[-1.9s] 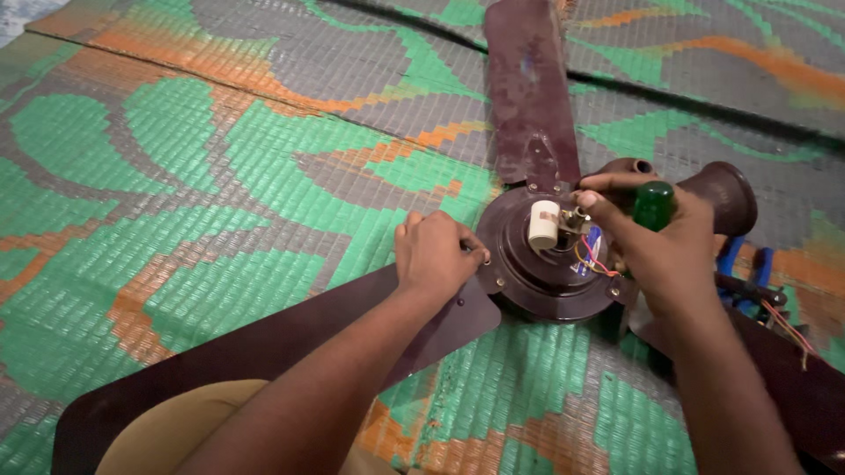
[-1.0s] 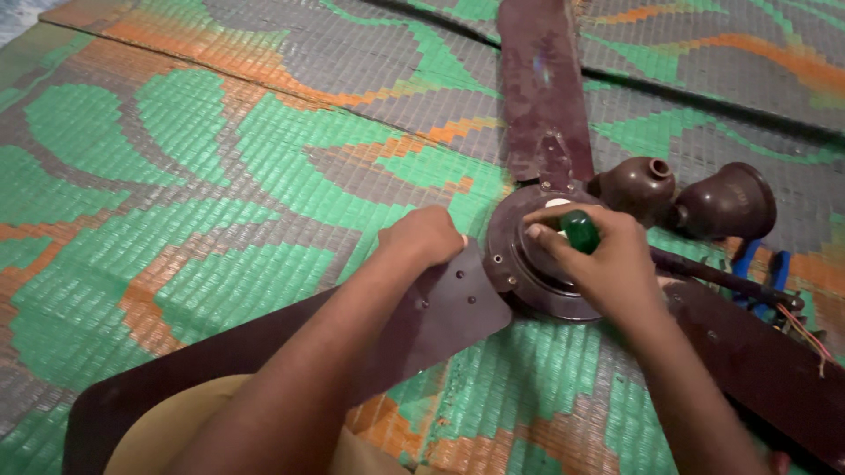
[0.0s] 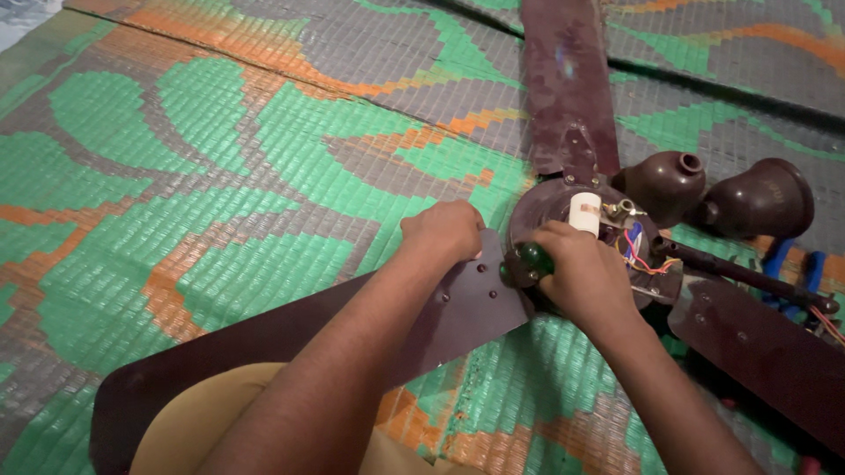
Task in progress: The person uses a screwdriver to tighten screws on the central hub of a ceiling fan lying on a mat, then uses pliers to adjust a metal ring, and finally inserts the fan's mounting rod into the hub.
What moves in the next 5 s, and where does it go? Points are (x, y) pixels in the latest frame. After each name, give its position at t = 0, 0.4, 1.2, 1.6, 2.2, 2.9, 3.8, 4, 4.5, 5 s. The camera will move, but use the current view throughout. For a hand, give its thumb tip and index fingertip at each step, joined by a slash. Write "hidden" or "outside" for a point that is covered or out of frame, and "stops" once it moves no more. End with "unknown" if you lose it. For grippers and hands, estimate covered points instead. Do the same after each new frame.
green-handled screwdriver: (535, 257) (535, 257) (544, 256) (573, 243) (620, 217) (617, 219) (581, 232) (565, 248) (541, 258) (533, 260)
dark brown fan blade: (291, 335) (291, 335) (288, 337) (289, 337) (291, 333) (291, 333) (291, 333) (291, 333) (387, 334) (386, 335)
left hand: (471, 255)/(479, 229) (470, 254)/(480, 230) (470, 255)/(480, 232) (478, 239)/(480, 226) (489, 238)/(469, 227) (475, 224)/(470, 217) (512, 213)/(514, 205) (468, 236)/(468, 212) (448, 263)/(457, 245) (449, 264)/(460, 244)
right hand: (550, 275)/(523, 241) (546, 274)/(517, 243) (546, 273)/(520, 235) (558, 249)/(536, 217) (577, 214)/(576, 189) (574, 214)/(576, 190) (545, 228)/(538, 201) (553, 254)/(535, 219) (559, 266)/(530, 236) (553, 274)/(526, 240)

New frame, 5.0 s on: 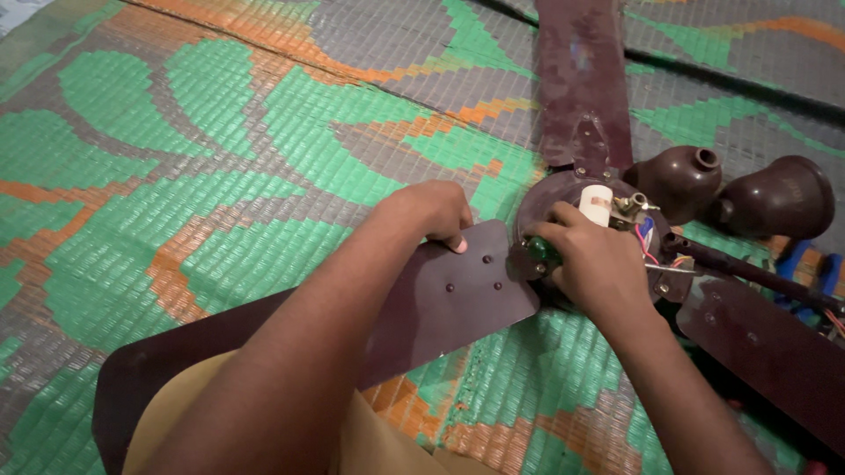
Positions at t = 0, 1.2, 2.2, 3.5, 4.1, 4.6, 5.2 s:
green-handled screwdriver: (543, 251) (540, 249) (541, 249) (617, 169) (577, 183) (658, 156) (666, 155)
left hand: (457, 252)/(468, 233) (454, 251)/(467, 228) (455, 252)/(467, 229) (456, 255)/(471, 229) (457, 254)/(471, 231) (482, 220)/(478, 218) (523, 198)/(492, 236)
right hand: (563, 265)/(537, 230) (554, 267)/(530, 229) (560, 262)/(531, 234) (613, 161)/(613, 142) (560, 186)/(574, 155) (666, 147)/(677, 125) (672, 130)/(691, 105)

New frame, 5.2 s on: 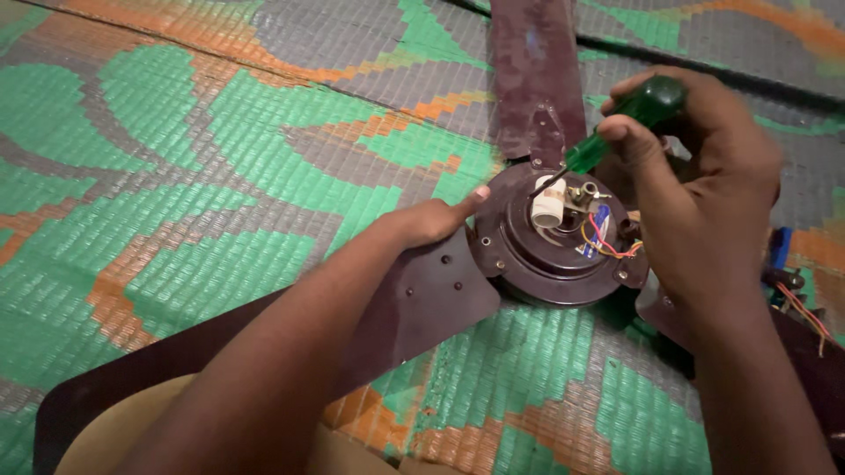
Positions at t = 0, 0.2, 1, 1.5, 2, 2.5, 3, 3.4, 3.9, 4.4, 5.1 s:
green-handled screwdriver: (601, 142) (597, 145) (590, 152) (655, 149) (510, 243) (557, 213) (553, 213) (553, 210) (552, 211) (548, 214) (544, 214)
dark brown fan blade: (372, 321) (370, 321) (360, 322) (360, 322) (360, 322) (360, 322) (263, 330) (265, 320) (266, 300) (267, 328) (271, 335)
left hand: (484, 192)/(458, 231) (475, 191)/(449, 227) (429, 222)/(424, 210) (484, 157)/(486, 158) (467, 186)/(460, 188) (446, 213)/(442, 189) (447, 208)/(446, 192) (455, 213)/(459, 196) (457, 209)/(465, 196) (464, 213)/(459, 201) (457, 216)/(452, 211)
right hand: (604, 117)/(620, 91) (601, 123)/(615, 97) (590, 130)/(602, 100) (609, 135)/(624, 136) (508, 261)/(499, 229) (534, 223)/(555, 176) (531, 219)/(545, 169) (532, 218)/(548, 172) (530, 216)/(546, 175) (528, 217)/(547, 180) (537, 231)/(540, 179)

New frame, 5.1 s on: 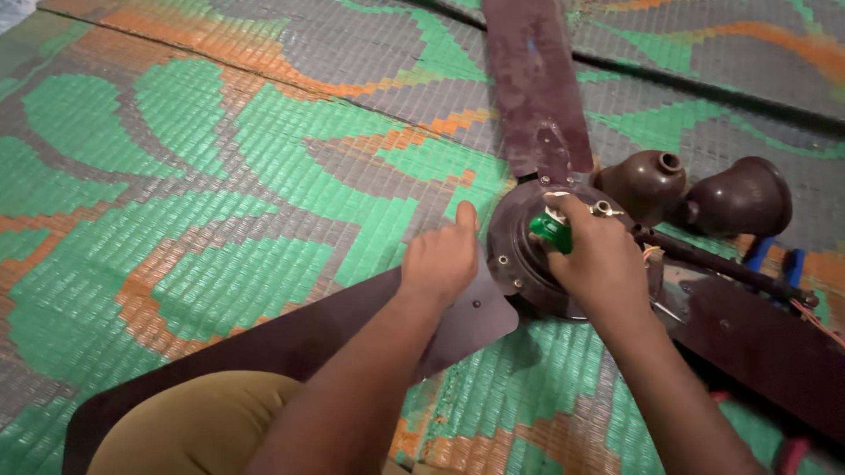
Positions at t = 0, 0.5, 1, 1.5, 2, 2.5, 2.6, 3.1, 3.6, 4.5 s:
green-handled screwdriver: (553, 232) (546, 297) (552, 313) (546, 311) (540, 310) (537, 308) (538, 308) (540, 298) (581, 273) (556, 243)
left hand: (467, 232)/(463, 227) (466, 234)/(467, 224) (465, 236)/(466, 223) (465, 229)/(466, 221) (463, 232)/(464, 222) (460, 231)/(462, 219) (460, 232)/(462, 219) (457, 230)/(459, 218) (477, 183)/(477, 182) (518, 216)/(523, 227)
right hand: (546, 249)/(550, 198) (547, 330)/(548, 260) (552, 326)/(562, 289) (546, 325)/(558, 292) (539, 325)/(552, 294) (543, 323)/(554, 296) (541, 323)/(553, 295) (536, 316)/(549, 277) (547, 295)/(568, 266) (528, 240)/(530, 214)

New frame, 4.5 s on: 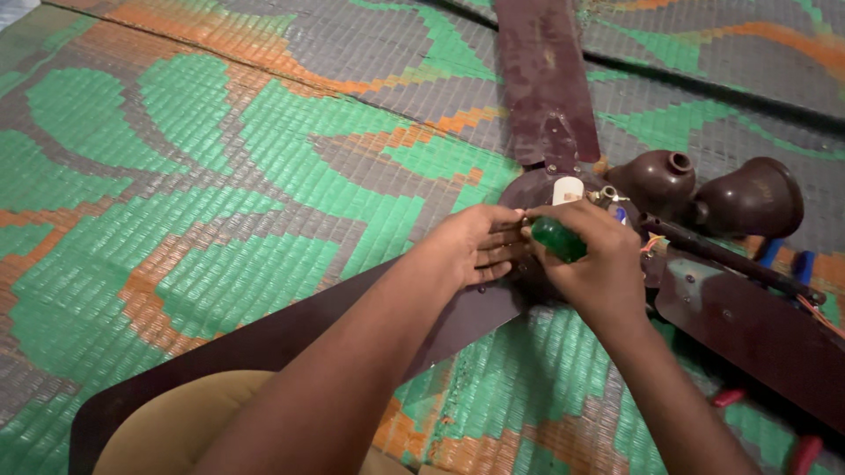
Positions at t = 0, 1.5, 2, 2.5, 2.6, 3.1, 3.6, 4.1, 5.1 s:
green-handled screwdriver: (558, 239) (525, 252) (523, 256) (625, 180) (624, 182) (571, 186) (565, 189) (566, 188) (559, 192)
small metal screw: (523, 218) hidden hidden (509, 246) stops
left hand: (519, 213)/(524, 224) (469, 222)/(459, 218) (470, 222)/(459, 216) (467, 222)/(458, 216) (468, 222)/(459, 218) (477, 220)/(464, 217) (481, 226)/(471, 219) (485, 228)/(474, 221) (479, 229)/(466, 225)
right hand: (530, 236)/(532, 210) (539, 266)/(514, 234) (539, 271)/(516, 235) (616, 169)/(613, 167) (636, 160)/(634, 150) (577, 173)/(596, 146) (577, 175)/(592, 157) (580, 173)/(596, 153) (554, 175)/(601, 149)

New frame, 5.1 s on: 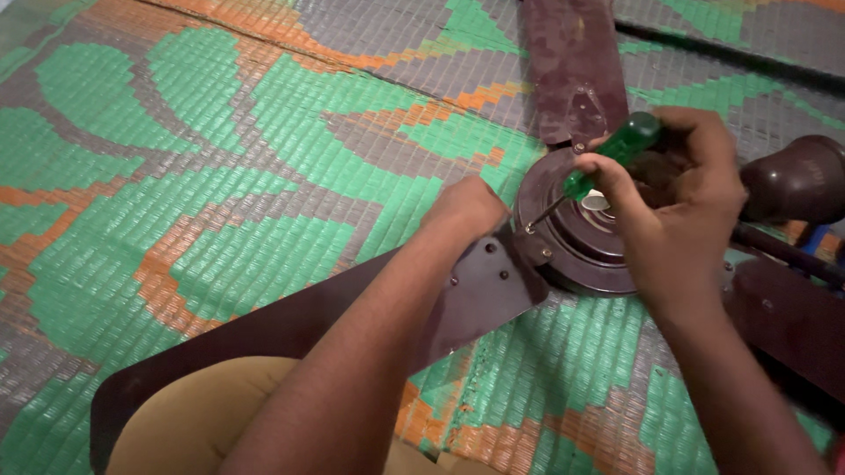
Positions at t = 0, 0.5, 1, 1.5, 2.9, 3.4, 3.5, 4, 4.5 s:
green-handled screwdriver: (594, 169) (604, 162) (598, 150) (599, 146) (611, 143) (614, 137) (612, 137) (614, 130) (614, 129)
left hand: (500, 211)/(487, 206) (548, 202)/(565, 168) (583, 202)/(575, 162) (595, 193)/(586, 156) (597, 191)/(586, 167) (595, 178)/(581, 151) (596, 177)/(593, 144) (592, 174)/(587, 143) (589, 178)/(588, 150)
right hand: (590, 151)/(644, 121) (598, 145)/(645, 108) (588, 151)/(624, 100) (597, 150)/(606, 104) (620, 157)/(632, 102) (598, 150)/(645, 87) (618, 150)/(630, 104) (594, 131)/(657, 113) (585, 131)/(638, 115)

